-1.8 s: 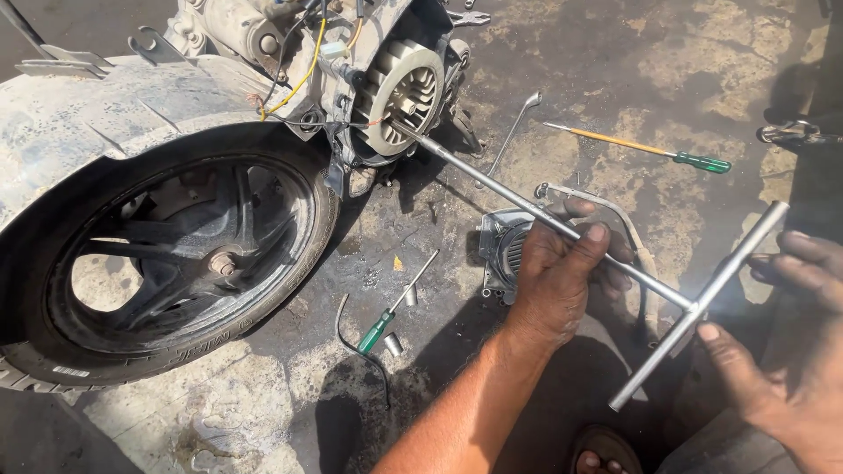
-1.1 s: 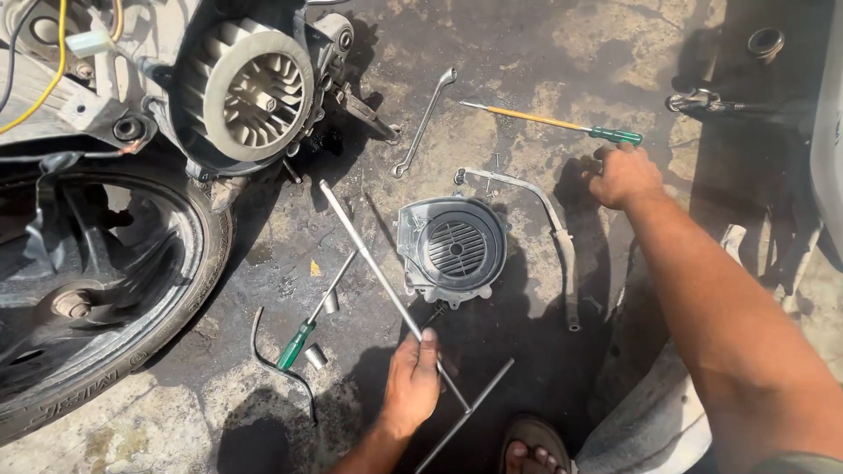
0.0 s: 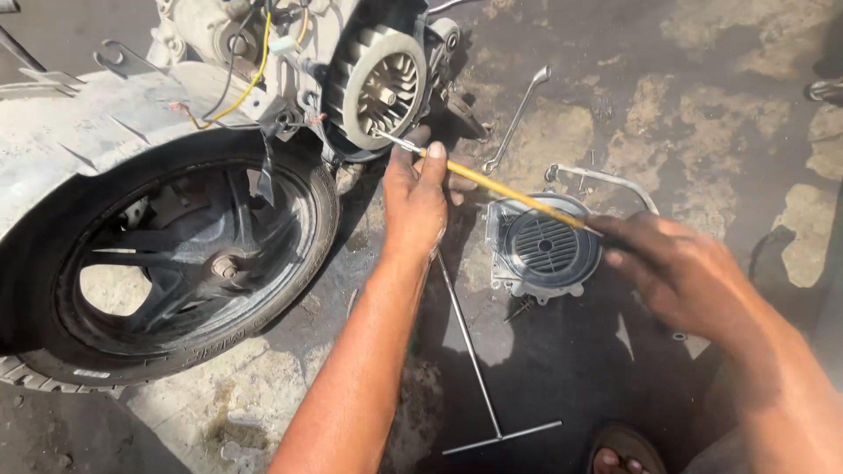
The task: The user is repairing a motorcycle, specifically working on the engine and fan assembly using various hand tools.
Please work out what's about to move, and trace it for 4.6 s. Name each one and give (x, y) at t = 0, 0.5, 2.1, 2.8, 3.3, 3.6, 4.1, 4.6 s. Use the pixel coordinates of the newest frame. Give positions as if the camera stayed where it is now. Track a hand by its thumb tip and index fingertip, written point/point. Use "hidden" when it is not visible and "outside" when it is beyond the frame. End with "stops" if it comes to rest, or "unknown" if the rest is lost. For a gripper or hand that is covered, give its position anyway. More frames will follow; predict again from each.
long yellow-shaft screwdriver with green handle: (527, 200) (494, 206) (467, 214) (520, 198) (522, 202) (515, 188) (528, 173) (540, 178)
left hand: (437, 140)/(427, 124) (407, 121)/(409, 117) (470, 154)/(478, 137) (489, 162)/(482, 138) (496, 160)/(485, 137) (492, 148)/(481, 131) (506, 156)/(514, 152) (516, 162)/(489, 137)
right hand: (609, 255)/(593, 219) (584, 276)/(559, 245) (629, 286)/(656, 235) (628, 288)/(628, 263) (619, 293)/(620, 250) (611, 268)/(609, 230) (633, 248)/(637, 217) (629, 265)/(634, 233)

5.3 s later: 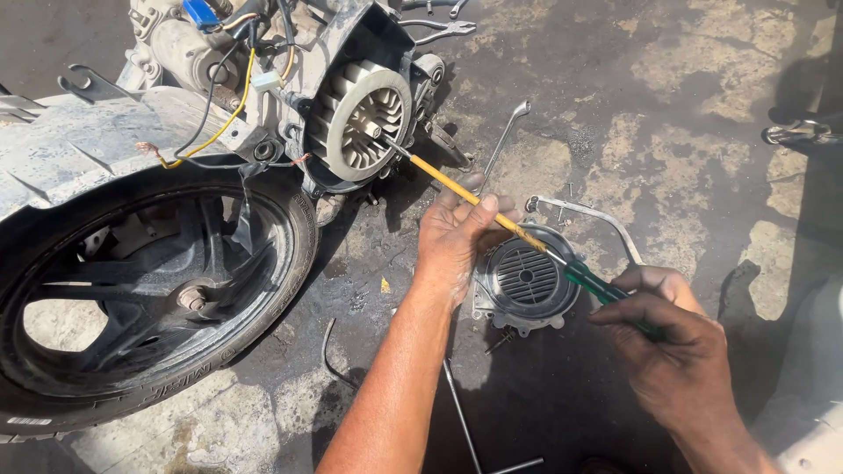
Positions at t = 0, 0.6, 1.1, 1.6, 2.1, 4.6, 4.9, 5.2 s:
long yellow-shaft screwdriver with green handle: (520, 233) (532, 213) (525, 214) (544, 211) (539, 223) hidden (733, 137) (799, 148)
white plastic cooling fan: (365, 122) (365, 122) (365, 122) (365, 122) (365, 122) (490, 249) (490, 247) (492, 215)
left hand: (494, 203)/(476, 174) (493, 170)/(471, 142) (488, 167)/(480, 157) (521, 186)/(510, 161) (529, 193)/(500, 151) (479, 260)/(458, 236) (472, 244)/(462, 229) (474, 226)/(449, 208)
right hand: (611, 313)/(602, 290) (613, 284)/(607, 247) (606, 278)/(599, 240) (665, 284)/(665, 260) (641, 304)/(648, 274) unknown

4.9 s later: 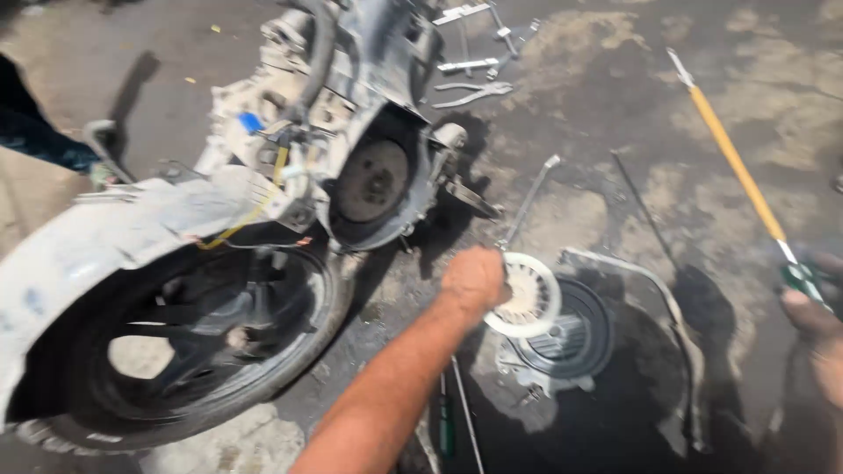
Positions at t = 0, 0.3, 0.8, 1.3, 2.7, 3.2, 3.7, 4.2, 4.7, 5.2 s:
steel T-handle socket wrench: (465, 408) (465, 408) (465, 408) (465, 408) (458, 344) (455, 344) (447, 331) (438, 321) (435, 321) (452, 316)
long yellow-shaft screwdriver with green handle: (756, 198) (781, 213) (726, 232) (687, 233) (702, 278) stops
white plastic cooling fan: (522, 295) (523, 264) (562, 212) stops
left hand: (504, 291)/(494, 276) (505, 274)/(482, 256) (556, 220)/(526, 213) (558, 244)/(540, 230) (465, 340)/(451, 357) (429, 292)/(415, 273) (393, 261)/(396, 264) (375, 253)/(386, 245) outside/(664, 457) (496, 347)/(523, 373)
right hand: (787, 297)/(805, 274) (806, 310)/(827, 269) (749, 315)/(763, 289) (698, 303)/(711, 284) outside/(500, 424) (546, 458)/(538, 408) (524, 420)/(503, 381) (521, 411)/(493, 389) (527, 419)/(514, 415) (549, 421)/(529, 361)

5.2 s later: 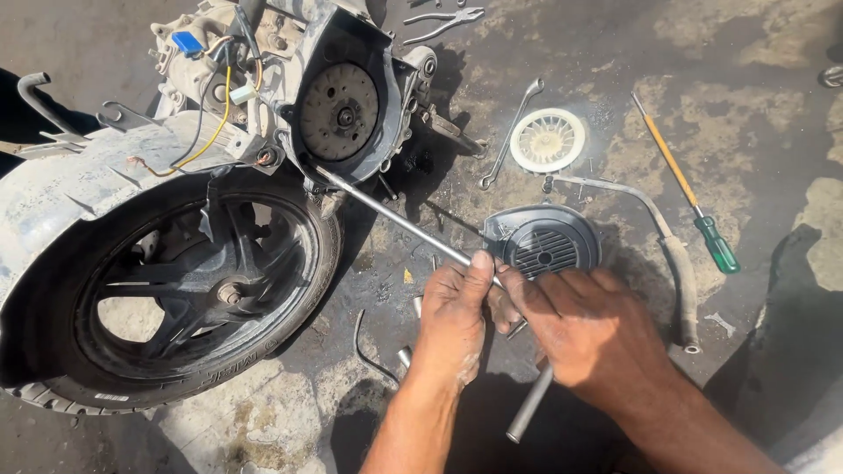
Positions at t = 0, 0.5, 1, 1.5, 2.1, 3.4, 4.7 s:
steel T-handle socket wrench: (441, 245) (434, 240) (440, 244) (454, 244) (453, 239) (505, 197) (474, 131)
left hand: (478, 254)/(507, 278) (461, 252)/(484, 258) (461, 251)/(477, 242) (457, 242)/(478, 229) (471, 244)/(485, 210) (508, 182)/(468, 149) (507, 136)/(476, 106)
right hand: (535, 320)/(512, 267) (543, 347)/(543, 318) (545, 348)/(547, 331) (664, 379)/(653, 375) (614, 375)/(606, 374) (606, 278)/(583, 251) (580, 218)/(542, 157)

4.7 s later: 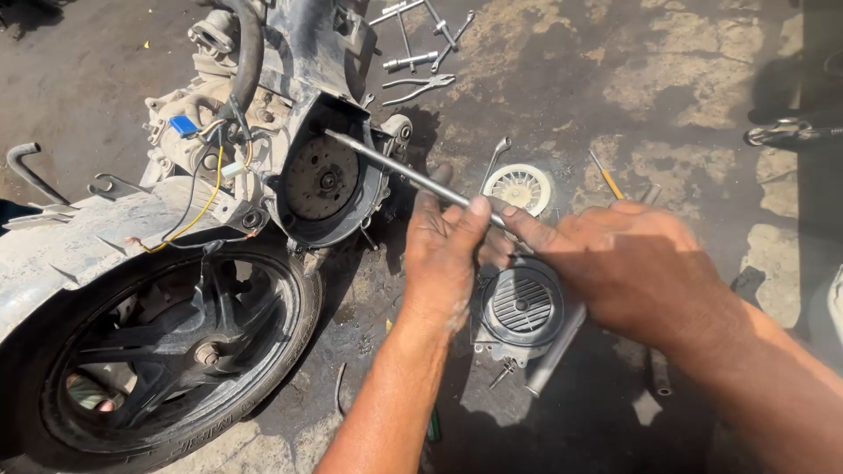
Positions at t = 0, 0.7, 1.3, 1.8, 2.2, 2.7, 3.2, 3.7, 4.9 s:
steel T-handle socket wrench: (454, 198) (473, 206) (450, 203) (461, 205) (517, 274) (507, 291) (478, 284) (475, 280) (488, 275)
left hand: (484, 205)/(456, 175) (487, 195)/(498, 186) (427, 182)/(414, 158) (424, 175)/(408, 151) (500, 250)/(481, 236) (460, 258)/(452, 249) (434, 243)/(428, 236) (427, 242)/(428, 240) (587, 320)/(591, 317)
right hand: (554, 277)/(516, 223) (589, 285)/(591, 291) (728, 319)/(650, 359) (677, 267)/(718, 214) (592, 319)/(586, 294) (572, 333)/(560, 313) (534, 317)/(516, 305) (528, 313)/(516, 295) (532, 348)/(517, 293)

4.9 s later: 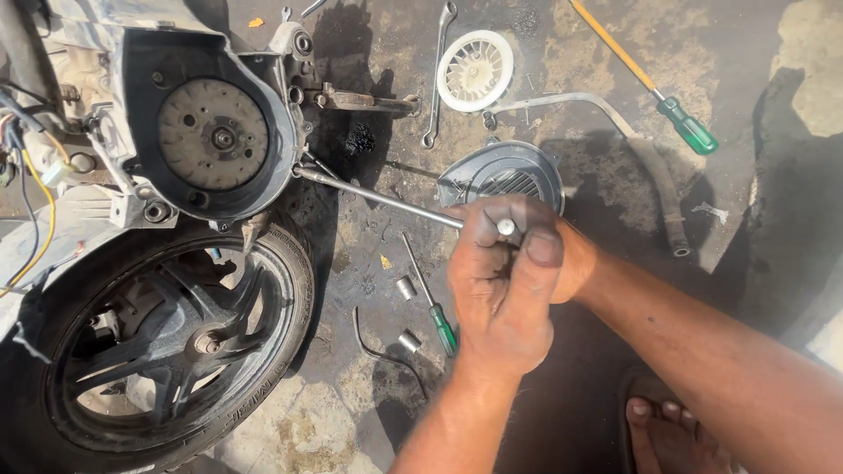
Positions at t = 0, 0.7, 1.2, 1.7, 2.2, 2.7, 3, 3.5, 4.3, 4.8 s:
steel T-handle socket wrench: (408, 208) (410, 209) (406, 214) (407, 205) (403, 211) (407, 213) (413, 208) (446, 189) (420, 135) (413, 118)
left hand: (516, 245)/(540, 226) (440, 203)/(464, 210) (424, 208)/(458, 210) (399, 205)/(409, 188) (424, 209)/(434, 187) (394, 208)/(394, 173) (393, 204)/(381, 174) (453, 180)/(429, 156) (402, 117)/(390, 106) (381, 104)/(379, 92)
right hand: (493, 270)/(463, 211) (525, 243)/(476, 202) (552, 258)/(516, 248) (550, 246)/(513, 302) (542, 333)/(532, 321) (545, 356)/(579, 384) (573, 300)/(578, 329) (561, 290)/(591, 170) (509, 155)/(500, 150) (494, 133)/(483, 124)

